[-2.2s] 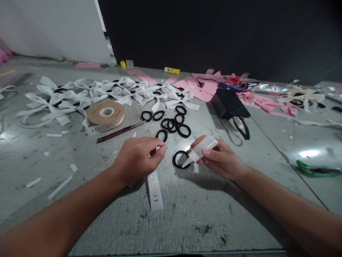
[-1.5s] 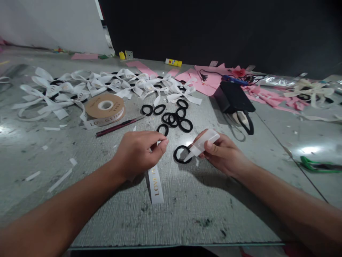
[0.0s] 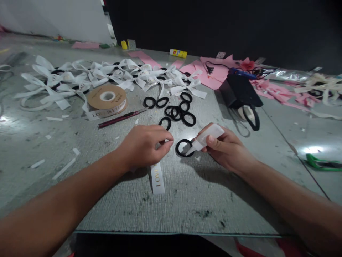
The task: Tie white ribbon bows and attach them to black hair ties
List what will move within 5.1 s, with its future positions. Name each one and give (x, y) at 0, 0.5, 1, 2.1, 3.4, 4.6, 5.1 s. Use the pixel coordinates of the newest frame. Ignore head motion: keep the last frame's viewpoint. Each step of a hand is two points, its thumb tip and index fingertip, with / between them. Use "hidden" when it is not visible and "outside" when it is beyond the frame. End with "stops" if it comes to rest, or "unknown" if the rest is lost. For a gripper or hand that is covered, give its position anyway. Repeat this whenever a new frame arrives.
small white glue bottle: (207, 137) (208, 137) (209, 137) (218, 133) (217, 118) stops
white printed ribbon bow: (157, 176) (157, 176) (157, 176) (157, 176) (184, 164) (185, 156) (185, 156)
left hand: (171, 143)/(172, 144) (177, 156)/(180, 151) (179, 156)/(181, 153) (178, 155)/(180, 155) (176, 159)/(175, 159) (177, 150)/(178, 153) (177, 150)/(177, 150)
right hand: (205, 136)/(204, 139) (207, 136)/(206, 139) (207, 135)/(207, 139) (219, 128)/(215, 134) unknown

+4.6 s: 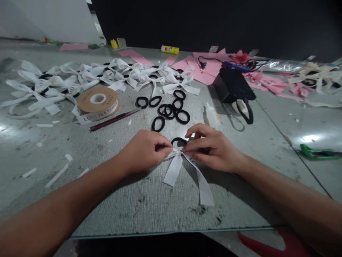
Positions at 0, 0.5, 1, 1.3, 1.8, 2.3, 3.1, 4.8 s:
black hair tie: (179, 144) (179, 144) (178, 144) (176, 144) (175, 146) (169, 160) (134, 245) hidden
white printed ribbon bow: (178, 155) (178, 155) (179, 154) (177, 154) (175, 156) (168, 172) (137, 256) outside
left hand: (171, 150)/(172, 153) (170, 149)/(171, 150) (153, 126)/(157, 124) (150, 127)/(156, 124) (148, 128)/(155, 125) (129, 143)/(143, 137) outside/(147, 256) unknown
right hand: (188, 153)/(182, 153) (188, 154)/(182, 155) (190, 142)/(186, 138) (182, 139)/(178, 136) (177, 157)/(169, 142) (170, 174)/(161, 158) outside/(123, 233) (118, 122)/(116, 111)

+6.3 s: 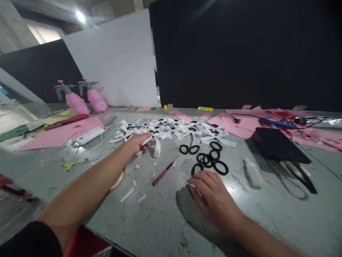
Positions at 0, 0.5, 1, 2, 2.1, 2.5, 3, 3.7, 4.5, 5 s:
white printed ribbon bow: (151, 142) (152, 142) (157, 147) stops
pink craft knife: (164, 173) (164, 173) (164, 173) (203, 215) (203, 213) (203, 214) (203, 213) (202, 213) (203, 215) (204, 211)
left hand: (154, 134)/(151, 138) (155, 136)/(153, 141) (158, 149)/(156, 152) (174, 212)/(173, 208) (153, 190)/(151, 180) (139, 172)/(139, 163) (136, 171)/(142, 165) (139, 189)/(139, 177) unknown
right hand: (195, 188)/(188, 185) (193, 186)/(186, 185) (193, 186)/(187, 186) (204, 215)/(198, 216) (206, 212)/(199, 213) (205, 214)/(197, 214) (205, 212)/(196, 212) (205, 211)/(196, 211) (205, 212)/(197, 211) (208, 211)/(198, 209)

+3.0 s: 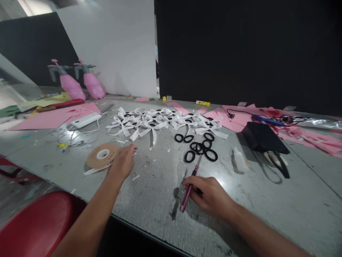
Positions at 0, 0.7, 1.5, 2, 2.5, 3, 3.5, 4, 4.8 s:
cardboard spool of white ribbon: (103, 155) (103, 155) (103, 155) (103, 155) (103, 154) (101, 153) (101, 156) (113, 164) (145, 185)
pink craft knife: (190, 188) (189, 187) (191, 188) (192, 186) (191, 185) (190, 181) (198, 166) (286, 195) (267, 197)
left hand: (131, 154)/(137, 150) (133, 168)/(134, 159) unknown
right hand: (192, 189)/(184, 189) (192, 188)/(185, 188) (192, 188)/(185, 188) (195, 188)/(186, 187) (193, 186)/(186, 185) (192, 182)/(185, 177) (196, 172)/(198, 173) (284, 200)/(283, 187) (153, 195)/(154, 166)

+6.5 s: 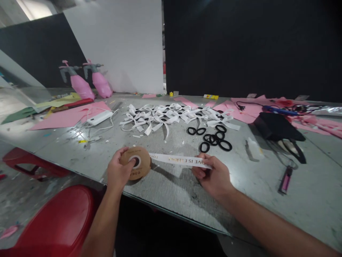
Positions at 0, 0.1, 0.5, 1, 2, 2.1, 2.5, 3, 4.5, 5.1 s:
cardboard spool of white ribbon: (135, 162) (135, 163) (138, 162) (138, 161) (133, 155) (133, 155) (137, 155) (137, 156) (136, 170) (167, 156)
pink craft knife: (286, 180) (286, 180) (286, 180) (286, 180) (286, 180) (286, 180) (286, 180) (286, 180) (286, 180) (310, 180)
left hand: (135, 157)/(129, 148) (134, 157)/(129, 149) (142, 162)/(140, 157) (139, 160)/(138, 164) (132, 152)/(132, 153) (133, 152)/(132, 153) (136, 153)/(137, 155) (132, 155)/(129, 145) (137, 161)/(129, 145) (163, 153)/(152, 140)
right hand: (202, 161)/(207, 167) (201, 162)/(207, 167) (186, 167)/(186, 159) (185, 165)/(184, 169) (280, 226)/(276, 217) (280, 226)/(276, 217) unknown

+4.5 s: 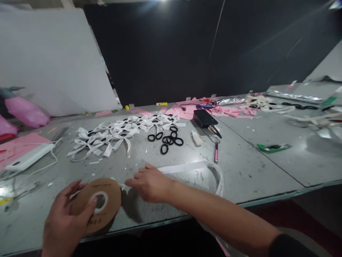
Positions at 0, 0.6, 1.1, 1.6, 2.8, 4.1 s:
cardboard spool of white ribbon: (98, 203) (127, 174) (134, 178) (130, 177) (126, 176) (122, 174)
pink craft knife: (216, 152) (225, 150) (195, 185) (153, 184) (143, 192) hidden
left hand: (96, 193)/(83, 178) (120, 174)/(109, 164) (131, 186)/(119, 170) (133, 187)/(117, 175) (127, 184)/(107, 175) (124, 182)/(109, 169)
right hand: (138, 190)/(129, 185) (226, 153)/(225, 156) (206, 195)/(192, 182) (169, 196)/(156, 180) (154, 206)/(141, 191) unknown

